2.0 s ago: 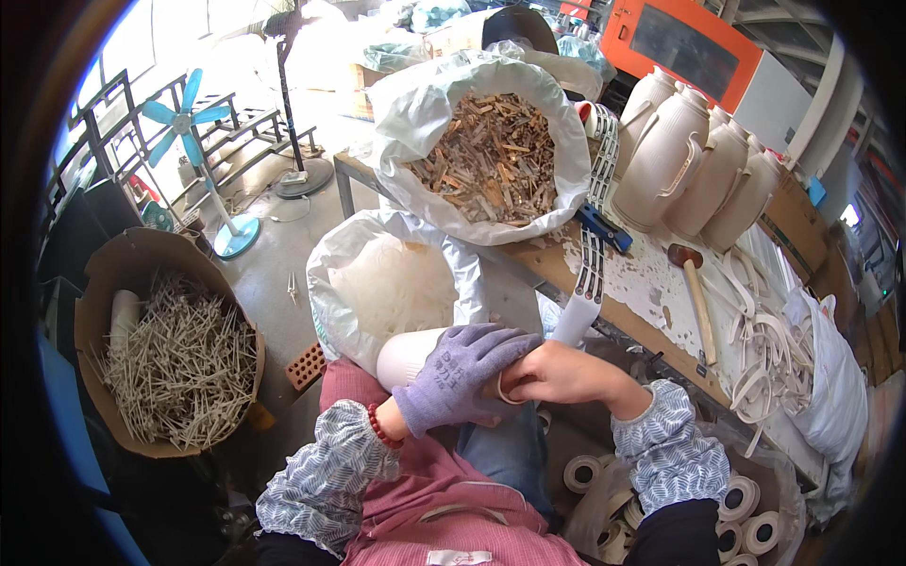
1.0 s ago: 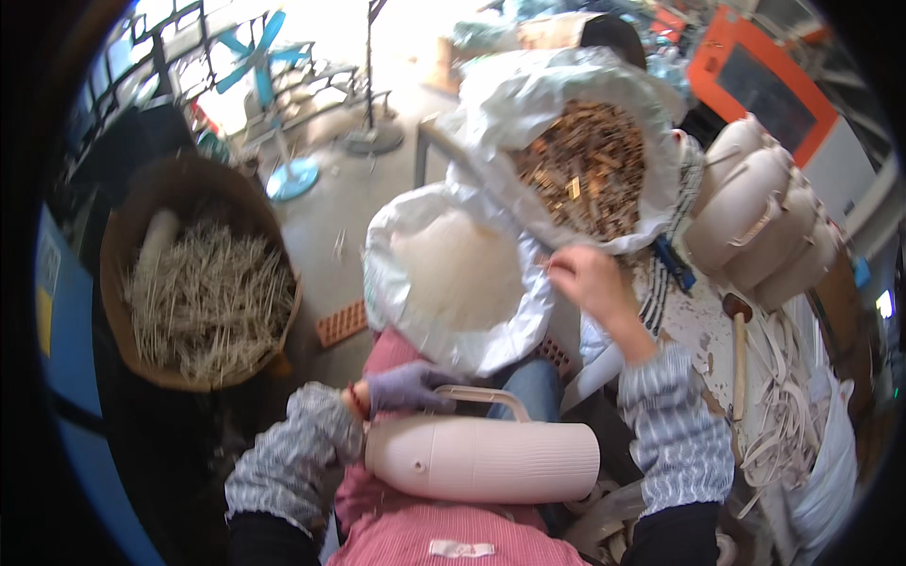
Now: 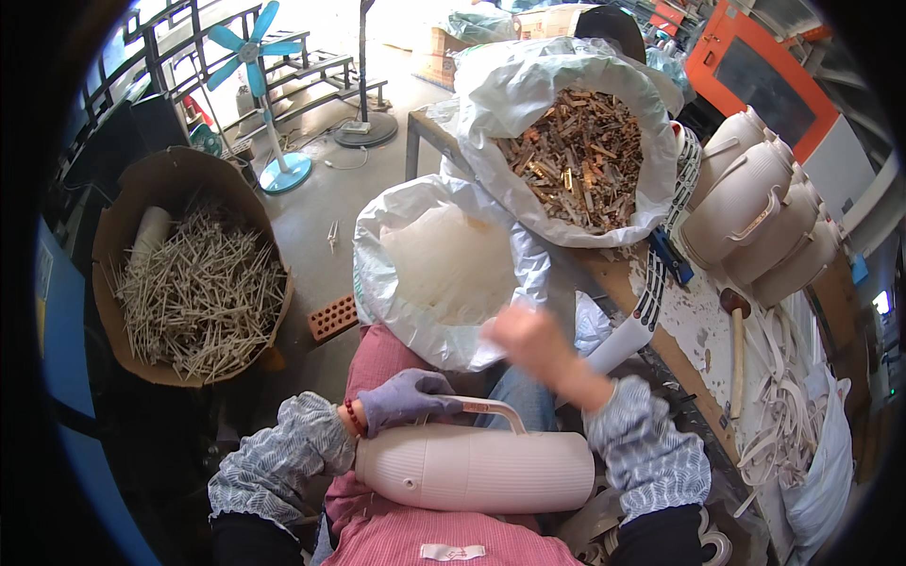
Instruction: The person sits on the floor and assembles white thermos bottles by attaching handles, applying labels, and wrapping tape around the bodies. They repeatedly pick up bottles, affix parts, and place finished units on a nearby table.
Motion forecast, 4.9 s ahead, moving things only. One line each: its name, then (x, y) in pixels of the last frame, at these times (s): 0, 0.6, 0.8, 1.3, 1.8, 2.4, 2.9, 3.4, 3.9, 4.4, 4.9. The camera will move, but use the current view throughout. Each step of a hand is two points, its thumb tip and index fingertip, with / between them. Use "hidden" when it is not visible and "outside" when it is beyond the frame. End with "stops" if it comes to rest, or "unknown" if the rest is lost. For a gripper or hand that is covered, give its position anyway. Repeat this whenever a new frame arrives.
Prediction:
pale pink thermos shell: (474, 468) (451, 443) (440, 451) (438, 455) (512, 464) (472, 393) (423, 393) (435, 396) (428, 411) (433, 416) (391, 403)
copper-colored handle insert strip: (478, 406) hidden hidden hidden hidden hidden hidden hidden hidden hidden (442, 348)
small copper-colored trim piece: hidden (542, 192) (435, 445) (433, 476) hidden hidden hidden hidden hidden hidden hidden
black brand label sticker: hidden hidden hidden hidden hidden hidden (649, 298) (498, 380) (417, 389) (418, 377) (384, 380)
left hand: (459, 407)/(453, 406) (408, 475)/(424, 442) (411, 490)/(408, 451) (405, 498)/(419, 467) (422, 412)/(433, 376) (433, 262)/(424, 270) (394, 327)/(383, 271) (410, 349)/(413, 307) (408, 376)/(414, 315) (387, 378)/(405, 313) (330, 257)/(338, 245)
right hand: (491, 338)/(497, 332) (540, 211)/(541, 206) (449, 442)/(441, 433) (438, 493)/(435, 475) (535, 449)/(539, 425) (636, 295)/(642, 284) (641, 308)/(645, 306) (519, 369)/(521, 370) (432, 385)/(439, 385) (413, 378)/(439, 374) (567, 444)/(573, 442)

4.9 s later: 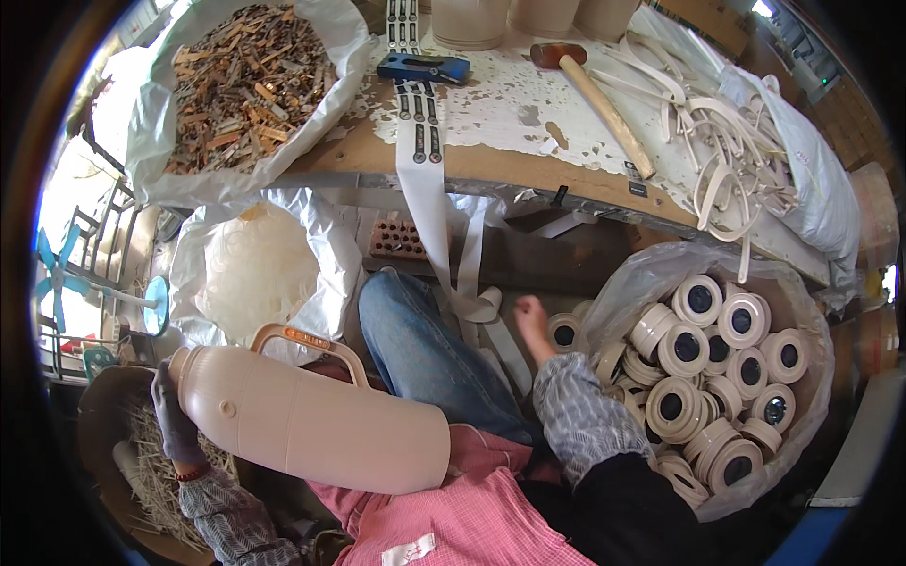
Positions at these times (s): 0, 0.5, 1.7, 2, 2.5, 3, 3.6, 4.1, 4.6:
pale pink thermos shell: (314, 420) (283, 443) (257, 451) (257, 406) (336, 355) (291, 381) (260, 478) (270, 481) (287, 469)
black brand label sticker: (255, 432) (231, 463) (199, 461) (185, 448) (258, 426) (237, 459) hidden hidden hidden
round thermos base cap: hidden hidden hidden (532, 309) (458, 273) (384, 307) hidden hidden hidden
left hand: (172, 372)/(173, 355) (152, 356)/(155, 343) (135, 404)/(144, 385) (144, 412)/(148, 388) (209, 429)/(226, 395) (200, 458)/(206, 436) (267, 514)/(230, 526) (312, 484)/(278, 488) (337, 505)/(302, 514)
right hand: (511, 310)/(515, 303) (547, 349)/(554, 335) (564, 323)/(573, 313) (530, 307)/(535, 294) (459, 344)/(462, 296) (389, 360)/(383, 339) (511, 177)/(515, 164) (569, 96)/(571, 91) (342, 279)/(308, 312)

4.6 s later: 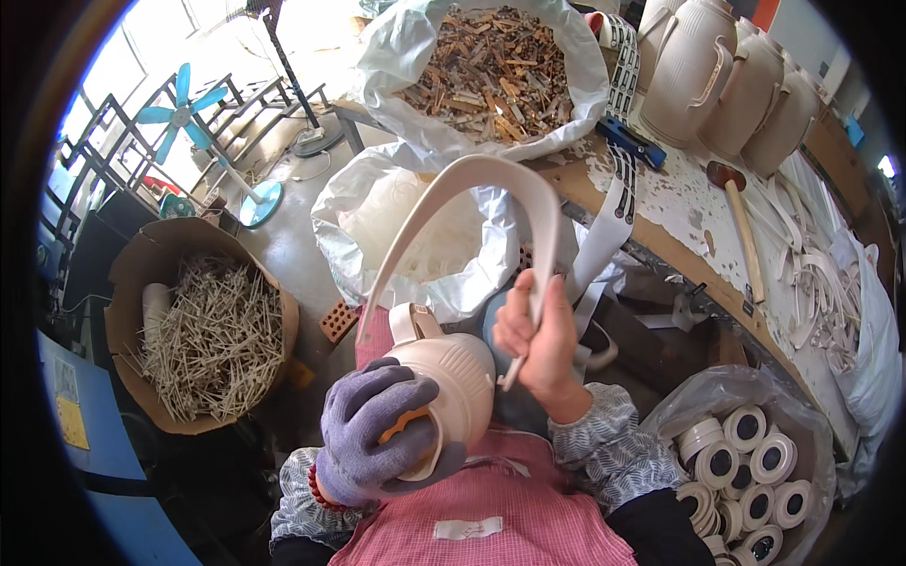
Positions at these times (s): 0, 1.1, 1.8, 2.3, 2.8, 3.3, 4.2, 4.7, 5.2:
pale pink thermos shell: (442, 389) (478, 408) (385, 406) (727, 126) (720, 95) stops
pale pink thermos shell: hidden hidden hidden hidden hidden hidden (281, 485) (413, 362) (418, 350)
black brand label sticker: hidden hidden hidden hidden hidden hidden hidden (432, 232) (413, 341)
U-shaped plastic carry handle: (488, 170) (397, 254) (254, 279) (671, 111) hidden hidden hidden hidden hidden
left hand: (453, 443)/(429, 436) (402, 365)/(414, 356) (273, 348)/(311, 347) (340, 361)/(352, 346) (350, 354)/(359, 340) (343, 546)/(346, 549) (311, 511)/(303, 513) (338, 356)/(309, 322) (365, 273)/(347, 241)
right hand: (565, 269)/(521, 279) (494, 326)/(481, 314) (417, 321)/(399, 259) (791, 166)/(789, 167) (724, 114)/(747, 114) (655, 187)/(651, 173) (480, 243)/(484, 217) (440, 281)/(439, 252) (427, 334)/(433, 334)

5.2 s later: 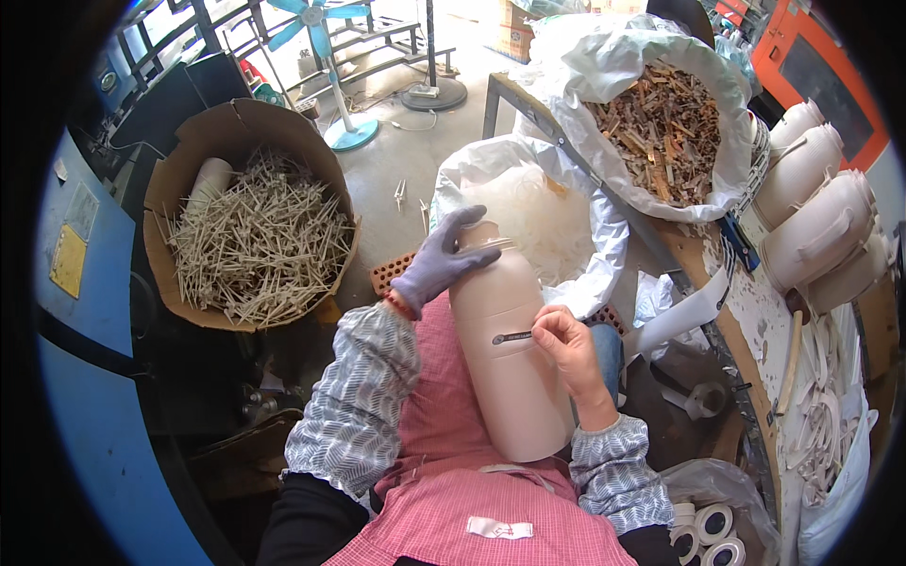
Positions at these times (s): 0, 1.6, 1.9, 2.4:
pale pink thermos shell: (510, 347) (514, 346) (500, 355) (365, 308)
black brand label sticker: (512, 337) (519, 319) (468, 377) hidden
left hand: (494, 253)/(481, 214) (495, 237)/(485, 223) (454, 252)/(441, 268) (293, 281)/(275, 243)
right hand: (531, 336)/(534, 337) (511, 322)/(540, 314) (541, 313)/(560, 299) (436, 353)/(437, 323)

